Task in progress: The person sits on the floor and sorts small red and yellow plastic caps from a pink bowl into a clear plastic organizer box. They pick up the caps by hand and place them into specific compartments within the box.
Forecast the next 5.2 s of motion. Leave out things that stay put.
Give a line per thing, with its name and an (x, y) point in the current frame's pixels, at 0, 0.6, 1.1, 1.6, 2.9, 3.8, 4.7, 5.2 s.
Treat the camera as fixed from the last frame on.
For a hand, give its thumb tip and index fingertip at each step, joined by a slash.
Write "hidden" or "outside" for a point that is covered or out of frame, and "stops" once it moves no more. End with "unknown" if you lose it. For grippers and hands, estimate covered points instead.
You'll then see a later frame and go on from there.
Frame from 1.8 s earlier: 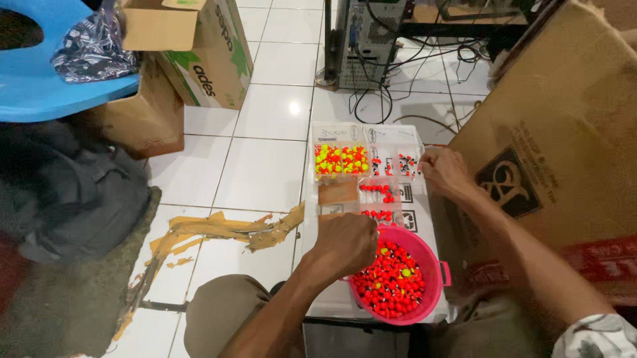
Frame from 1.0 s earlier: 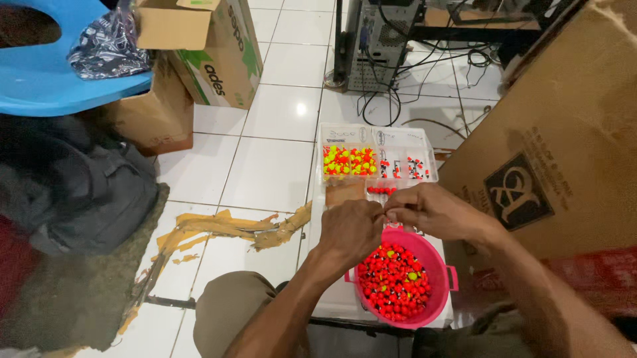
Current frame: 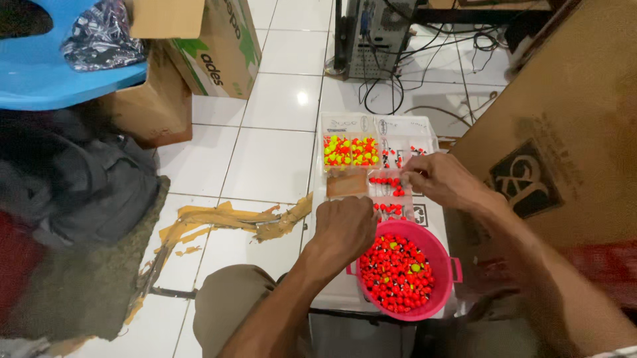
yellow and red plastic cap: (393, 245) hidden hidden (389, 257) hidden hidden hidden hidden
left hand: (374, 216)/(362, 217) (376, 219)/(365, 219) (376, 221)/(366, 218) (388, 240)/(375, 240) (363, 244)/(364, 244) (359, 250)/(363, 254) (381, 266)/(367, 238) (377, 274)/(364, 241)
right hand: (410, 176)/(404, 177) (389, 273)/(382, 268) (380, 281)/(382, 275) (401, 250)/(399, 259) (360, 160)/(358, 161) (353, 152)/(358, 163) (401, 271)/(357, 269) (407, 279)/(363, 276)

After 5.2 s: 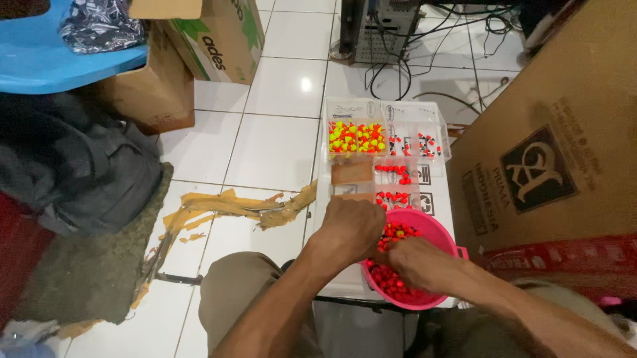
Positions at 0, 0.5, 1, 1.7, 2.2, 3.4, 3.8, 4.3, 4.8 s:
left hand: (381, 262)/(369, 228) (391, 240)/(390, 233) (404, 233)/(396, 235) (402, 241)/(395, 246) (398, 234)/(386, 240) (407, 216)/(401, 229) (404, 220)/(410, 224) (400, 225)/(393, 232) (390, 224)/(386, 223)
right hand: (412, 267)/(367, 263) (410, 237)/(397, 240) (418, 230)/(399, 232) (423, 238)/(414, 247) (432, 207)/(427, 210) (423, 202)/(406, 198) (421, 205)/(408, 204) (422, 221)/(407, 222) (435, 158)/(435, 156)

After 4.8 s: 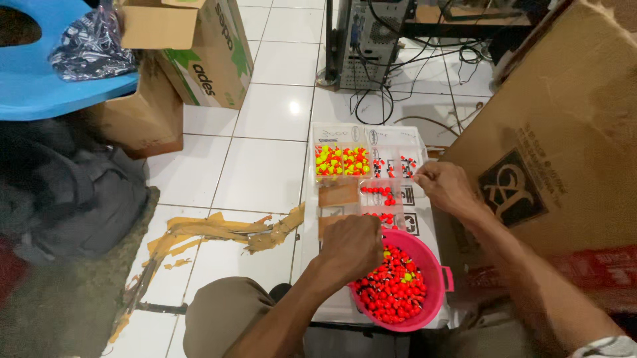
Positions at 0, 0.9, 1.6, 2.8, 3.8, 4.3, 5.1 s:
left hand: (375, 243)/(372, 242) (378, 223)/(374, 225) (394, 236)/(390, 240) (399, 291)/(407, 282) (400, 288)/(400, 284) (397, 275)/(394, 271) (390, 269)/(390, 267)
right hand: (417, 178)/(417, 176) (411, 166)/(408, 164) (405, 235)/(399, 235) (440, 176)/(442, 179) (441, 170)/(432, 165) (422, 191)/(414, 186) (427, 195)/(417, 191)

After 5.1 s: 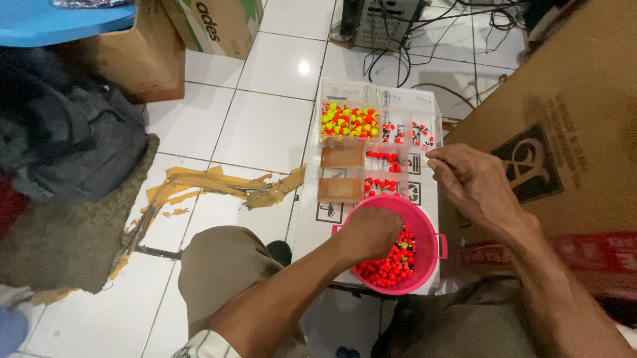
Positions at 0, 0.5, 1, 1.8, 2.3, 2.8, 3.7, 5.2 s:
yellow and red plastic cap: hidden hidden hidden (402, 218) (404, 157) hidden hidden hidden
left hand: (387, 238)/(387, 236) (381, 233)/(379, 236) (379, 233)/(379, 235) (399, 216)/(414, 218) (392, 252)/(390, 249) (396, 257)/(396, 244) (384, 230)/(385, 235) (378, 215)/(378, 209)
right hand: (437, 164)/(426, 159) (431, 171)/(426, 161) (429, 179)/(424, 169) (404, 228)/(414, 226) (406, 165)/(414, 176) (374, 114)/(376, 113) (369, 127)/(370, 127) (388, 231)/(396, 237)

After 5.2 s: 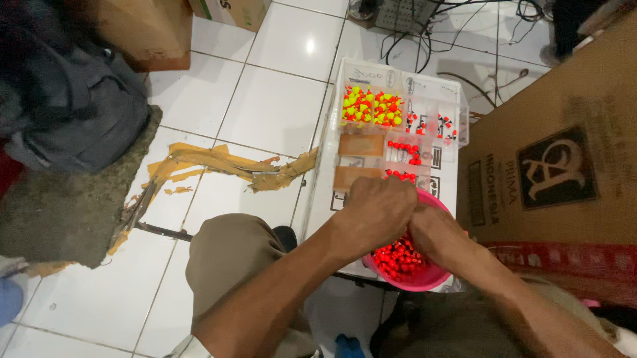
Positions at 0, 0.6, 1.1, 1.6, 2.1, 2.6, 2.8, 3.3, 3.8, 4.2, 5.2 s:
left hand: (399, 209)/(399, 203) (400, 212)/(397, 202) (421, 257)/(401, 212) (426, 221)/(408, 212) (396, 220)/(398, 209) (396, 209)/(399, 204) (396, 213)/(401, 209) (386, 205)/(390, 208) (393, 208)/(387, 198) (391, 205)/(387, 198) (407, 220)/(397, 215)
right hand: (403, 225)/(411, 232) (392, 230)/(396, 233) (407, 237)/(406, 237) (417, 224)/(414, 214) (417, 153)/(426, 161) (382, 114)/(389, 119) (395, 108)/(385, 115) (403, 123)/(402, 133) (390, 262)/(384, 229) (406, 235)/(390, 227) (408, 220)/(402, 224)

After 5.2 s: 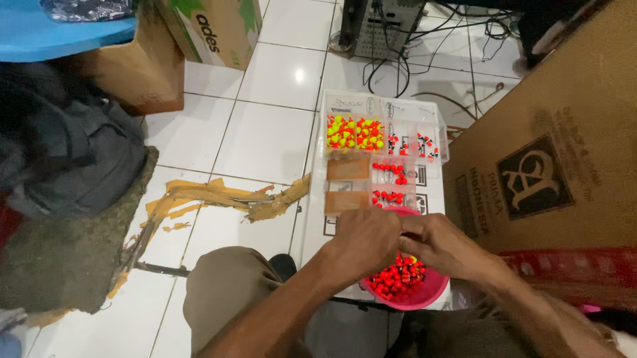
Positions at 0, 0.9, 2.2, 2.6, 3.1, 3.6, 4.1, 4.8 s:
left hand: (394, 239)/(386, 236) (377, 213)/(367, 214) (383, 230)/(376, 226) (395, 225)/(386, 227) (385, 211)/(378, 211) (367, 211)/(364, 208) (372, 214)/(368, 211) (388, 222)/(379, 221)
right hand: (395, 240)/(390, 243) (410, 172)/(407, 160) (401, 255)/(390, 246) (397, 236)/(398, 227) (416, 200)/(414, 190) (408, 175)/(400, 170) (398, 257)/(389, 246) (395, 230)/(386, 227)

